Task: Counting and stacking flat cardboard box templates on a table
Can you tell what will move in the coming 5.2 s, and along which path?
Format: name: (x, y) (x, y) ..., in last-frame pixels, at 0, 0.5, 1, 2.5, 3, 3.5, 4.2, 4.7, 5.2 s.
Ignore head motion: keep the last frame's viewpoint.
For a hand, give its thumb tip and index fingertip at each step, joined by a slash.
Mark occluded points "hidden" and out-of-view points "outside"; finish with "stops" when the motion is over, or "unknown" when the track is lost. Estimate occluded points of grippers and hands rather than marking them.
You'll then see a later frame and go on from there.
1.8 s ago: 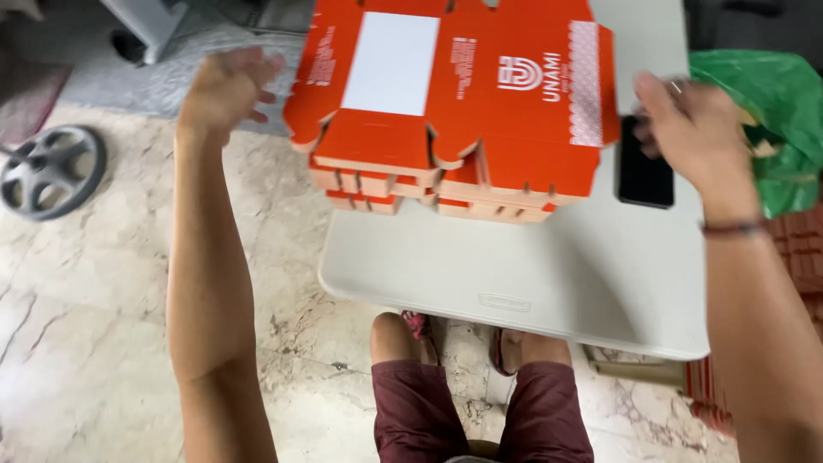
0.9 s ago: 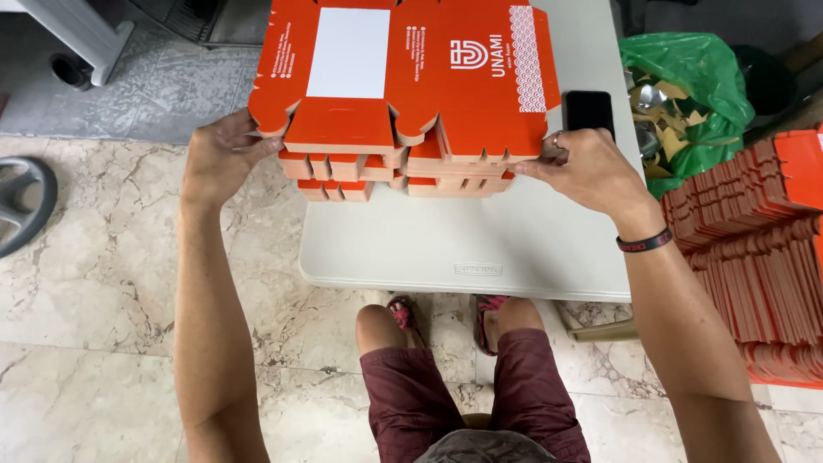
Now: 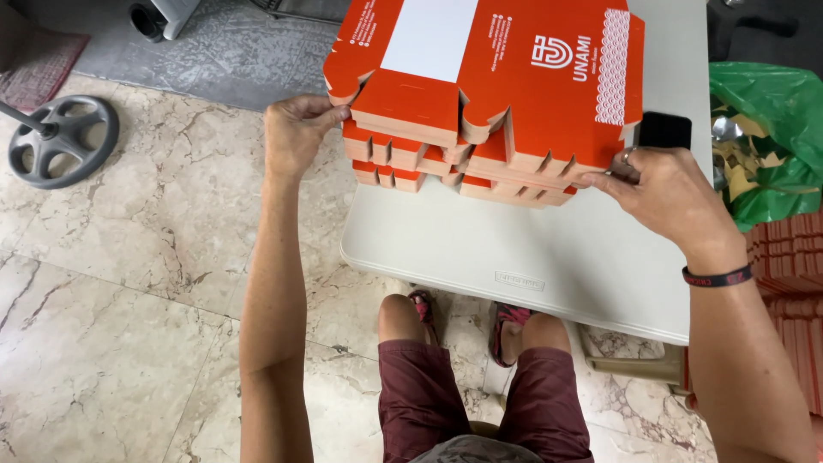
thick bundle of orange box templates: (486, 49) (492, 49) (493, 49) (504, 40) (529, 34) (510, 39) (494, 49) (495, 51) (504, 51)
left hand: (348, 109)/(342, 102) (351, 110)/(341, 106) (347, 109)/(336, 107) (585, 170)/(596, 132) (587, 168)/(599, 133) (420, 36)/(369, 6) (386, 17)/(354, 32) outside/(346, 21) (347, 137)/(341, 112)
right hand: (588, 182)/(630, 189) (586, 177)/(631, 186) (589, 179)/(616, 184) outside unknown

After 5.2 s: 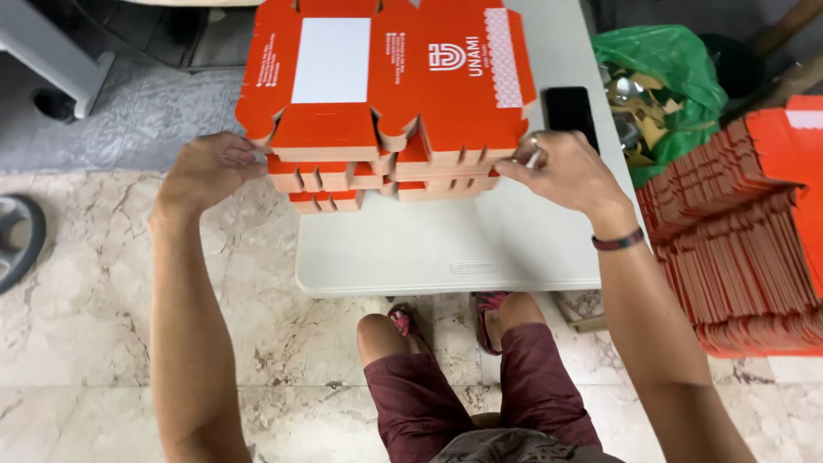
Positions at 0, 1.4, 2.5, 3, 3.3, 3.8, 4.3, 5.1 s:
left hand: (265, 174)/(256, 152) (229, 63)/(227, 87) (255, 79)/(236, 94) (264, 79)/(232, 91) (245, 80)/(230, 115) (235, 103)/(251, 107) (258, 27)/(250, 42) (260, 42)/(258, 44)
right hand: (501, 168)/(516, 163) (549, 75)/(545, 87) (520, 86)/(533, 107) (510, 80)/(528, 99) (520, 78)/(531, 98) (520, 83)/(527, 98) (503, 27)/(523, 50) (488, 33)/(528, 42)

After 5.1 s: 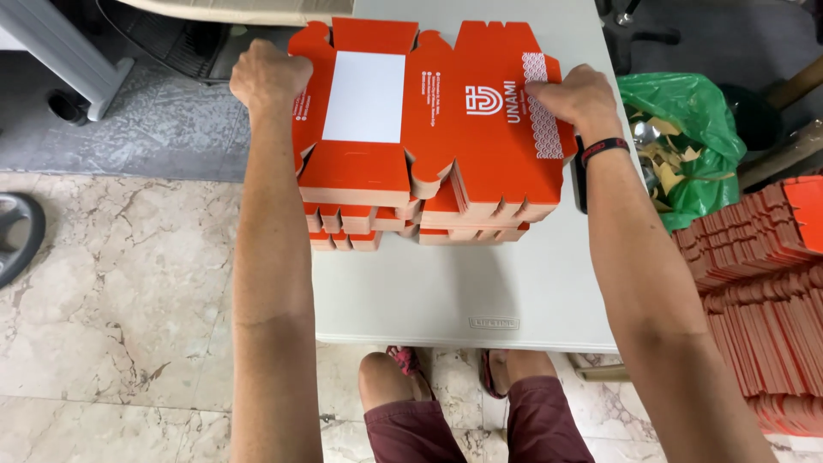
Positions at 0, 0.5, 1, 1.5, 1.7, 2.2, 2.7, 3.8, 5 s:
thick bundle of orange box templates: (424, 103) (428, 109) (424, 108) (425, 108) (424, 109) (418, 107) (420, 106) (423, 120) (445, 35)
left hand: (288, 76)/(285, 78) (297, 35)/(289, 28) (322, 40)/(310, 31) (331, 42)/(311, 25) (333, 45)/(314, 30) (331, 39)/(319, 35) (324, 25)/(304, 34) (318, 55)/(299, 52) outside
right hand: (524, 86)/(564, 97) (525, 46)/(560, 58) (525, 52)/(548, 71) (533, 56)/(554, 71) (536, 54)/(553, 64) (553, 54)/(557, 68) (553, 50)/(555, 65) (541, 80)/(551, 80) (607, 33)/(612, 15)

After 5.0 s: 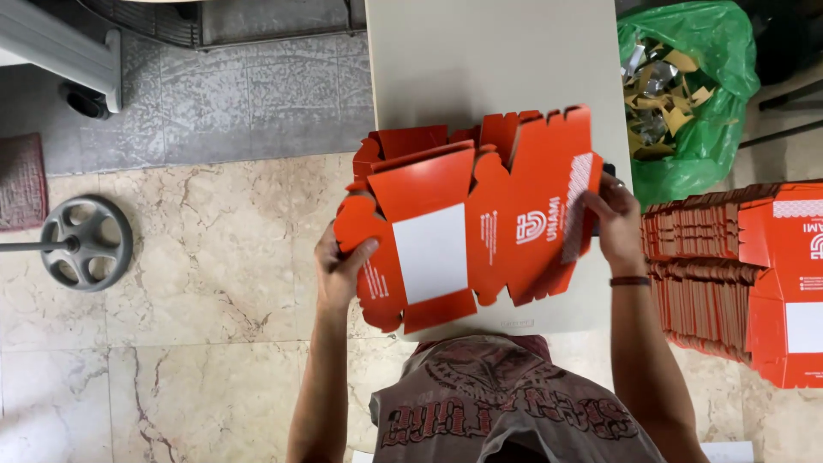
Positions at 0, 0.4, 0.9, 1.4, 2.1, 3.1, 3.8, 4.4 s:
thick bundle of orange box templates: (473, 234) (509, 239) (509, 230) (506, 237) (459, 209) (464, 202) stops
left hand: (382, 241)/(370, 220) (352, 272)/(341, 270) (375, 239)/(348, 207) (364, 240)/(351, 213) (364, 217)/(354, 191) (380, 214)/(370, 212) (378, 288)/(368, 281) (383, 284)/(372, 284)
right hand: (582, 196)/(588, 172) (662, 241)/(693, 228) (646, 235)/(651, 207) (641, 233)/(648, 207) (570, 191)/(573, 180) (544, 189)/(563, 198) (542, 299)/(550, 277) (545, 290)/(563, 290)

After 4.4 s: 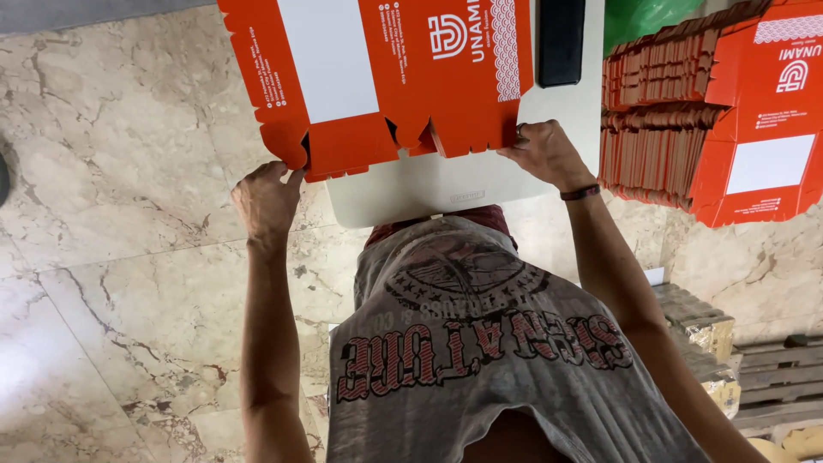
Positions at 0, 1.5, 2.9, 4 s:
thick bundle of orange box templates: (388, 45) (395, 40) outside outside
left hand: (305, 169)/(291, 171) (285, 129)/(274, 100) unknown
right hand: (497, 156)/(517, 154) (512, 66)/(520, 69) (509, 167)/(507, 152) (792, 197)/(793, 212)

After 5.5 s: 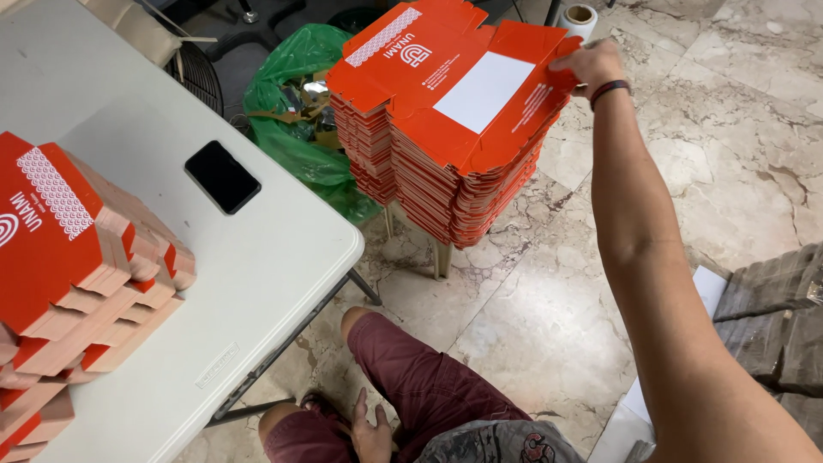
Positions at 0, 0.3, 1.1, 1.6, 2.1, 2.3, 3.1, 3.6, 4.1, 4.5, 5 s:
thin bundle of orange box templates: (450, 77) (442, 81) (445, 218) (351, 305) (332, 437) (317, 461) (290, 437) outside outside outside outside
left hand: (378, 405)/(362, 387) (383, 396)/(367, 377) (374, 280)/(368, 281) (264, 401)/(240, 382) outside outside outside outside outside outside outside
right hand: (550, 69)/(568, 55) (540, 64)/(543, 60) (551, 324)/(546, 333) (520, 198)/(520, 213) (396, 358)/(397, 337) (387, 403)/(372, 372) (350, 399)/(377, 390) (347, 369)/(337, 357) (337, 405)/(355, 402) (330, 424)/(346, 413) outside/(390, 462)

